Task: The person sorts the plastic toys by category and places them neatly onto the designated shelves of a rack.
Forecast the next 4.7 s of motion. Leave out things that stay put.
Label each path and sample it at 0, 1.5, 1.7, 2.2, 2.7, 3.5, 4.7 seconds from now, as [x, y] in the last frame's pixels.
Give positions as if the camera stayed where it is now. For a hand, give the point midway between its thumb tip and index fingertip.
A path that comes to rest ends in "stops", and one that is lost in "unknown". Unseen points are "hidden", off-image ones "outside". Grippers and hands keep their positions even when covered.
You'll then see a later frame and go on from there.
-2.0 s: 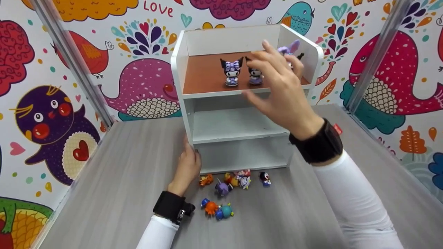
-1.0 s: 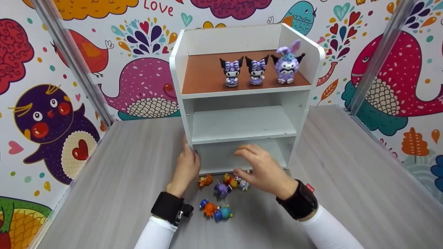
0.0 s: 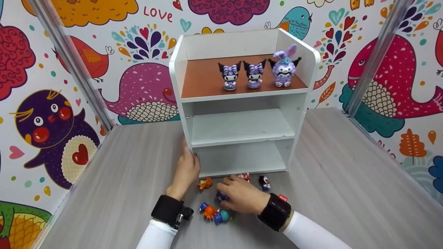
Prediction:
small purple figurine with pointed ears: [221, 196] [226, 193] [226, 190] [228, 187] [227, 176] [225, 125] [202, 87]
right hand: [219, 201] [224, 198] [225, 196] [224, 193] [222, 181] [224, 131] [202, 90]

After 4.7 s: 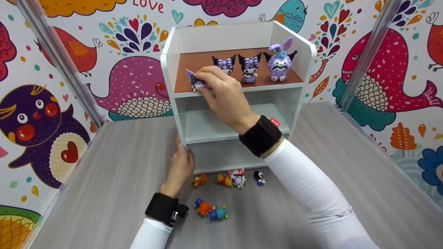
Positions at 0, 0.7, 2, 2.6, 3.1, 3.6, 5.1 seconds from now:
right hand: [196, 85] [193, 82] [201, 84] [249, 121] [254, 147] [255, 154] [257, 184]

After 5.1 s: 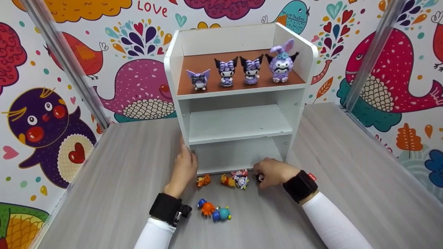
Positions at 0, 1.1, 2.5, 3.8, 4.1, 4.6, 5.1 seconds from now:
small black-hooded figurine with red horns: [260, 178] [258, 165] [269, 124] [273, 119] stops
right hand: [260, 185] [256, 174] [266, 127] [272, 121] stops

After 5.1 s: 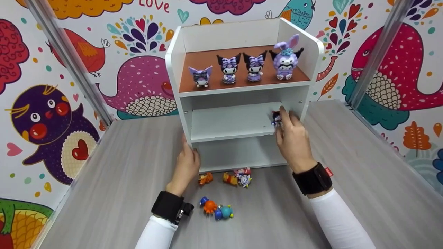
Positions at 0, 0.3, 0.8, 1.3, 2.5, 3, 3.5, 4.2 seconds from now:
small teal-hooded blue figurine: [224, 212] [224, 212] [224, 212] [224, 212] [226, 215] [227, 208] [225, 194] [228, 188]
right hand: [278, 120] [279, 127] [255, 155] [225, 211] [228, 219] [228, 213] [224, 199] [227, 195]

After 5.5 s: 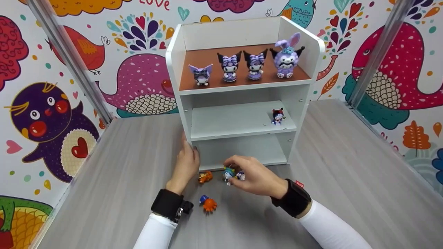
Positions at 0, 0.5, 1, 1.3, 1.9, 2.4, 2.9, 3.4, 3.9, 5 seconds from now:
small teal-hooded blue figurine: [229, 175] [239, 152] [257, 128] [259, 122] [260, 120] stops
right hand: [225, 177] [238, 154] [258, 128] [259, 121] [259, 119] [262, 118] [257, 120] [258, 119] [259, 119] [241, 169]

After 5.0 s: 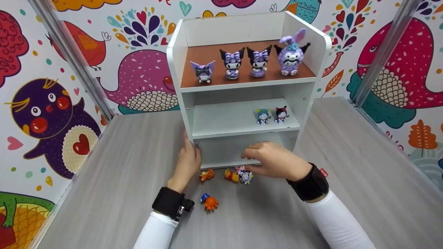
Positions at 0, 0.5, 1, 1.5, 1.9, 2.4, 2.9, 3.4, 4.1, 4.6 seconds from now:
small white and purple figurine: [246, 177] [244, 177] [243, 177] [246, 172] [244, 167] [241, 153] [243, 139] [248, 123] [244, 121] [244, 120]
right hand: [243, 167] [242, 180] [242, 183] [246, 179] [242, 176] [237, 158] [241, 140] [248, 124] [243, 120] [243, 120]

